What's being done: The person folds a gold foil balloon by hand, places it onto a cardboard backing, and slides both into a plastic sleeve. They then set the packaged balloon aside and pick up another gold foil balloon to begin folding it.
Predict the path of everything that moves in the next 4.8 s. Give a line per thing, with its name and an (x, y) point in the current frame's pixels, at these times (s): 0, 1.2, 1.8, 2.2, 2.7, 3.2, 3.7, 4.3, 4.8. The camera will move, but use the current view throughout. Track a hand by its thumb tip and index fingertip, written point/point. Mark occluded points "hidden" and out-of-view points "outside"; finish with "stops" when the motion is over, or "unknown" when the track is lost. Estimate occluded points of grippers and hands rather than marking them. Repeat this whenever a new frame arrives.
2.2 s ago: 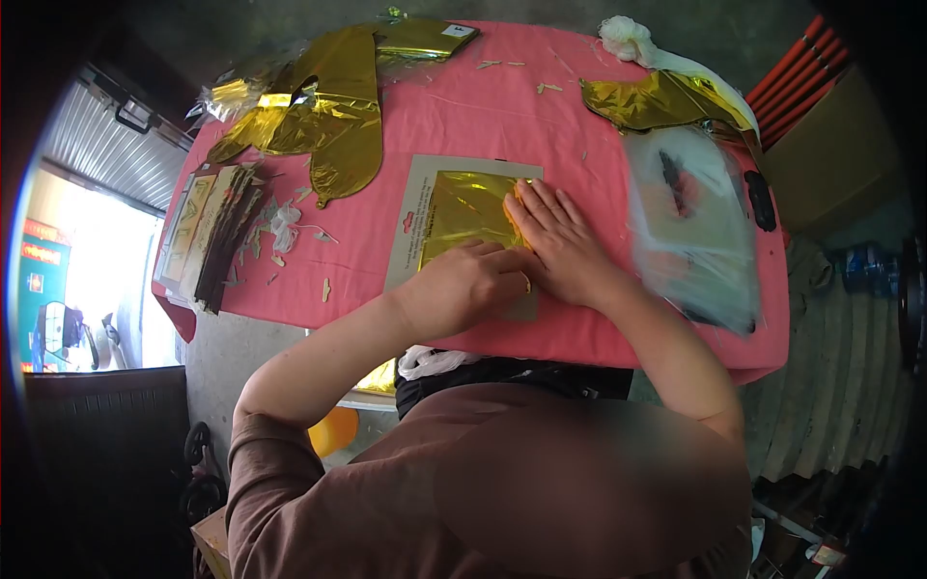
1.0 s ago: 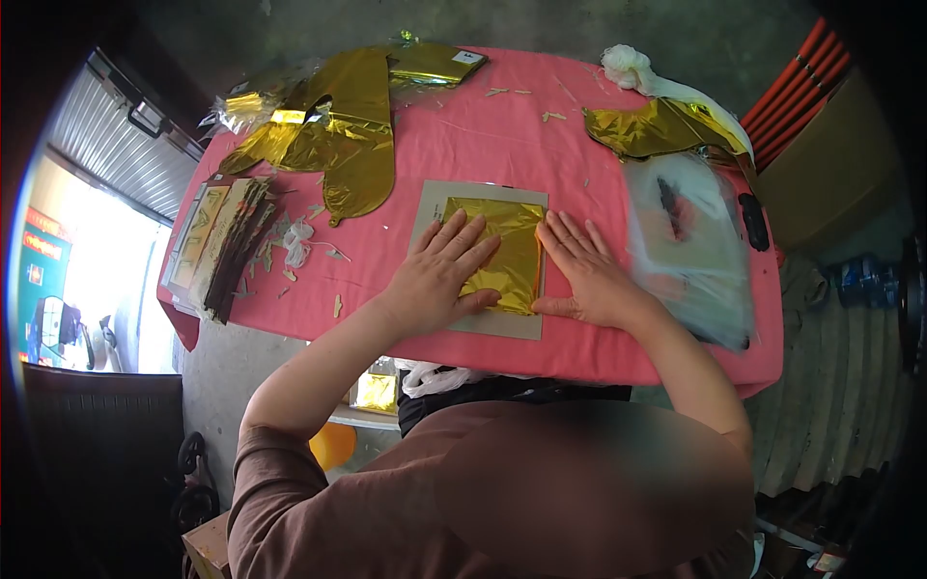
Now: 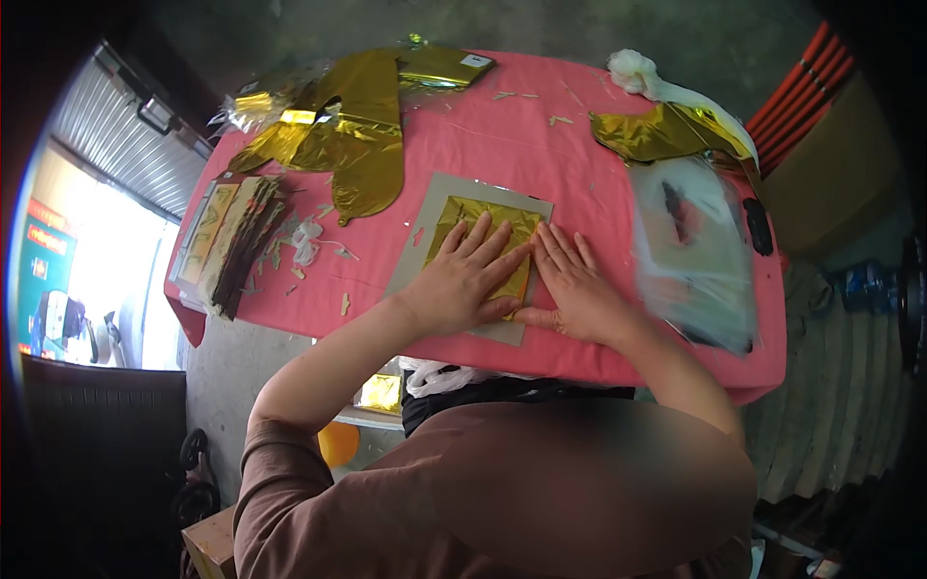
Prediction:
folded gold balloon on cardboard in a clear sleeve: (479, 256) (493, 247) (492, 246) (497, 238) (492, 240) (491, 240) (486, 240) (496, 241) (498, 241)
left hand: (512, 302)/(526, 242) (551, 372)/(552, 325) (546, 363)/(551, 325) (531, 291)/(534, 249) (526, 293)/(527, 249) (520, 291)/(525, 241) (512, 287)/(527, 250) (523, 302)/(535, 259) (514, 296)/(528, 255)
right hand: (521, 314)/(540, 234) (557, 288)/(562, 288) (595, 293)/(601, 292) (725, 210)/(726, 206) (707, 204)/(707, 203) (619, 255)/(628, 252) (573, 250)/(590, 246) (583, 256)/(595, 254) (585, 268)/(590, 263)

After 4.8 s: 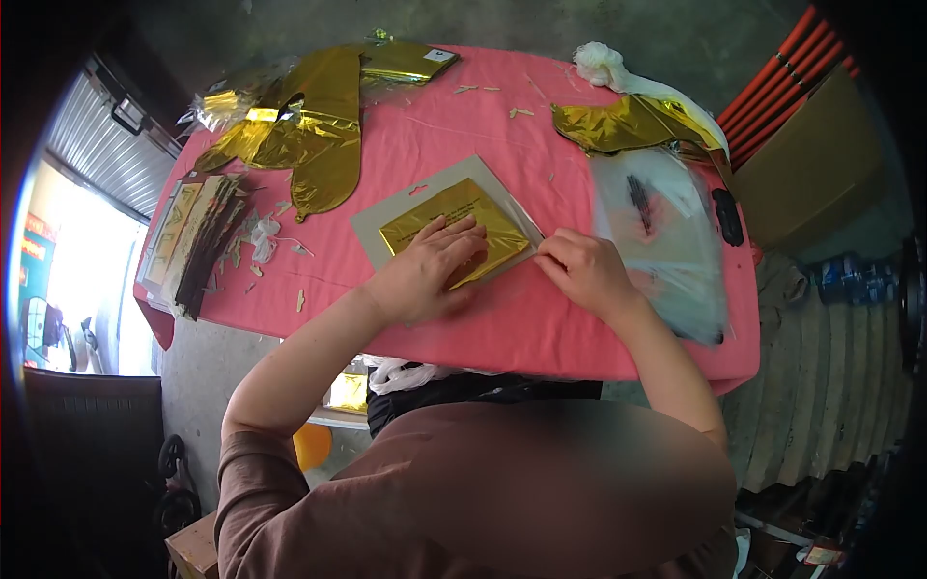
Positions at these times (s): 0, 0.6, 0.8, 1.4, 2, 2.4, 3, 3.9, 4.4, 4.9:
left hand: (468, 289)/(482, 247) (465, 275)/(480, 234) (465, 276)/(480, 234) (466, 292)/(483, 248) (473, 291)/(481, 250) (468, 286)/(481, 251) (487, 356)/(496, 312) (463, 327)/(473, 293) (453, 272)/(453, 255) (455, 279)/(450, 260)
right hand: (542, 260)/(546, 254) (520, 288)/(525, 241) (519, 286)/(529, 236) (523, 283)/(532, 244) (558, 263)/(560, 249) (541, 263)/(548, 258) (501, 283)/(513, 278) (516, 281)/(526, 279) (516, 285)/(516, 257) (508, 285)/(519, 241)

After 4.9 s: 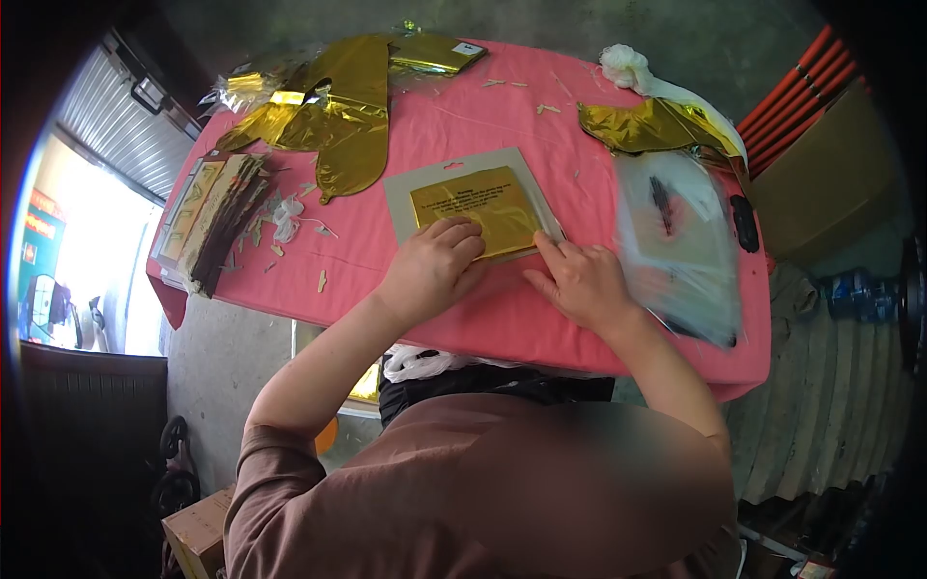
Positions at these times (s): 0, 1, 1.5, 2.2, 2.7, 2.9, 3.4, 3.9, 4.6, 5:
folded gold balloon on cardboard in a clear sleeve: (474, 211) (470, 216) (472, 214) (472, 213) (473, 215) (473, 214) (469, 234) (464, 247) (461, 262) (455, 264)
left hand: (481, 266)/(477, 247) (470, 254)/(480, 235) (472, 266)/(479, 238) (471, 265)/(479, 237) (473, 266)/(479, 240) (471, 268)/(477, 243) (445, 334)/(452, 297) (415, 343)/(436, 307) (412, 328)/(409, 321) (395, 315)/(386, 313)
right hand: (532, 275)/(544, 233) (486, 292)/(488, 281) (502, 307)/(503, 300) (488, 296)/(491, 290) (647, 274)/(650, 277) (687, 260)/(693, 267) (579, 335)/(588, 313) (556, 366)/(552, 311) (544, 343)/(554, 325) (543, 305)/(553, 306)

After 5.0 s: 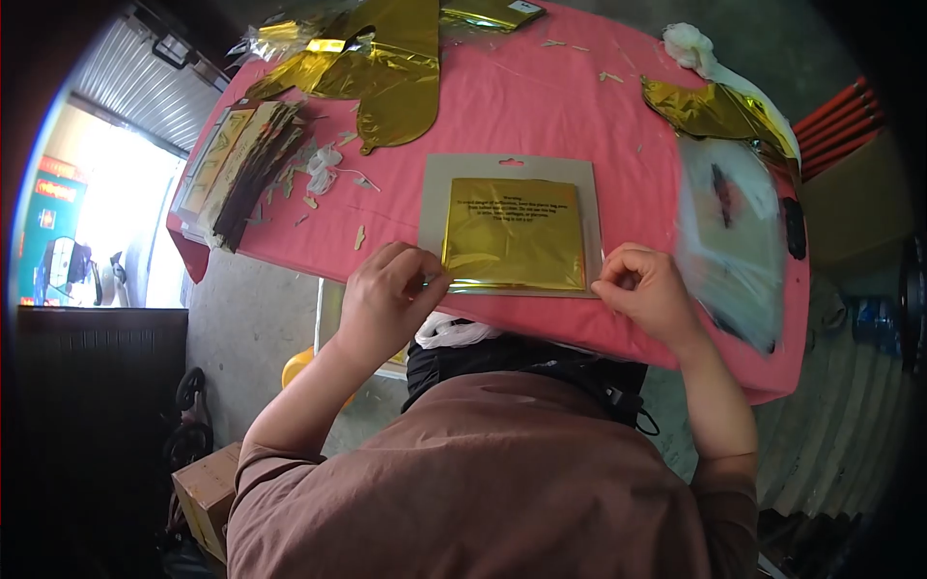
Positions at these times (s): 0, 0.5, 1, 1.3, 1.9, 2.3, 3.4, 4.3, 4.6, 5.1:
folded gold balloon on cardboard in a clear sleeve: (511, 230) (511, 226) (512, 229) (503, 230) (451, 266) (338, 331) hidden hidden hidden hidden
gold foil letter A balloon: (385, 61) (385, 61) (385, 61) (385, 61) (385, 61) (385, 61) (385, 61) (381, 50) (382, 54) outside
left hand: (440, 280)/(431, 278) (433, 277)/(405, 256) (456, 298)/(458, 252) (476, 329)/(483, 274) (397, 337)/(415, 331) (331, 363)/(331, 364) (341, 316)/(346, 316) (385, 109)/(373, 116) (362, 86)/(357, 97) unknown
right hand: (599, 284)/(610, 287) (606, 277)/(616, 268) (571, 292)/(573, 253) (538, 349)/(538, 269) (566, 346)/(550, 278) (562, 343)/(549, 274) (548, 272)/(531, 213) (505, 206)/(492, 158) (435, 124)/(438, 83) (403, 130)/(408, 94)

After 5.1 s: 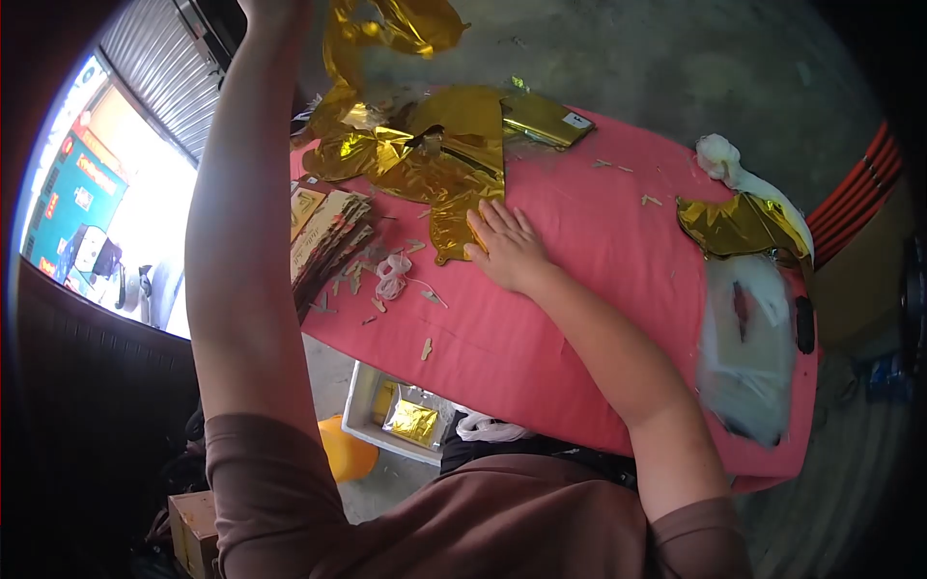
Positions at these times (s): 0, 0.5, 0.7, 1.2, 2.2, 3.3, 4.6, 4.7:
gold foil letter A balloon: (369, 29) (512, 177) (585, 245) (580, 293) (581, 310) stops
folded gold foil balloon bundle labeled F: (547, 120) (547, 120) (547, 120) (547, 120) (547, 120) (582, 62) (670, 221) (673, 217)
clear plastic bag: (540, 127) (540, 127) (540, 127) (540, 127) (540, 127) (570, 79) (634, 242) (635, 238)
left hand: outside (627, 324)/(636, 305) (653, 394)/(667, 366) (507, 340)/(501, 300) (546, 194)/(543, 174) (519, 18)/(521, 24) (580, 255)/(598, 252) (570, 242)/(594, 240)
right hand: (467, 246)/(473, 210) (611, 179)/(544, 198) (624, 258)/(615, 244) (673, 280)/(685, 229) (586, 323)/(590, 281) (587, 323)/(593, 280) (715, 257)/(703, 244) (724, 254)/(708, 232)

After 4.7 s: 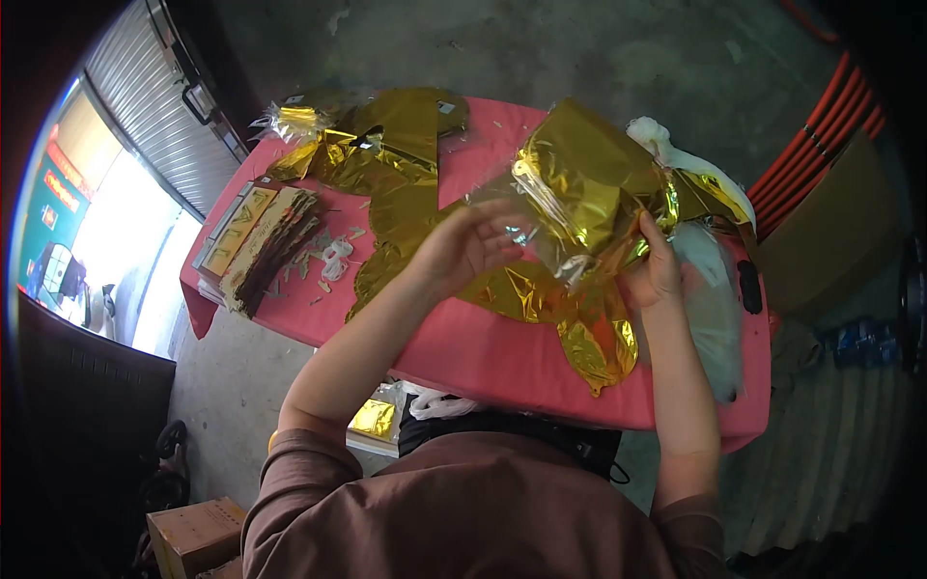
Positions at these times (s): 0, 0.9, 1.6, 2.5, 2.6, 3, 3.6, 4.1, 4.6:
folded gold foil balloon bundle labeled F: (591, 185) (558, 245) (563, 227) (588, 212) (595, 212) (600, 215) (629, 175) (736, 114) (632, 129)
clear plastic bag: (553, 206) (558, 252) (561, 234) (591, 215) (598, 216) (608, 222) (620, 189) (525, 149) (428, 19)
left hand: (488, 210)/(512, 208) (509, 215)/(517, 221) (540, 208)/(540, 214) (550, 174)/(557, 177) (561, 177)/(566, 180) (605, 192)/(604, 186) (539, 154)/(523, 161) (447, 128)/(444, 143) (438, 73)/(424, 78)
right hand: (644, 212)/(627, 196) (601, 219)/(612, 192) (566, 191)/(579, 194) (603, 146)/(602, 141) (602, 160)/(608, 156) (608, 181)/(612, 173) (669, 143)/(660, 141) (778, 119)/(777, 115) (681, 112)/(679, 120)

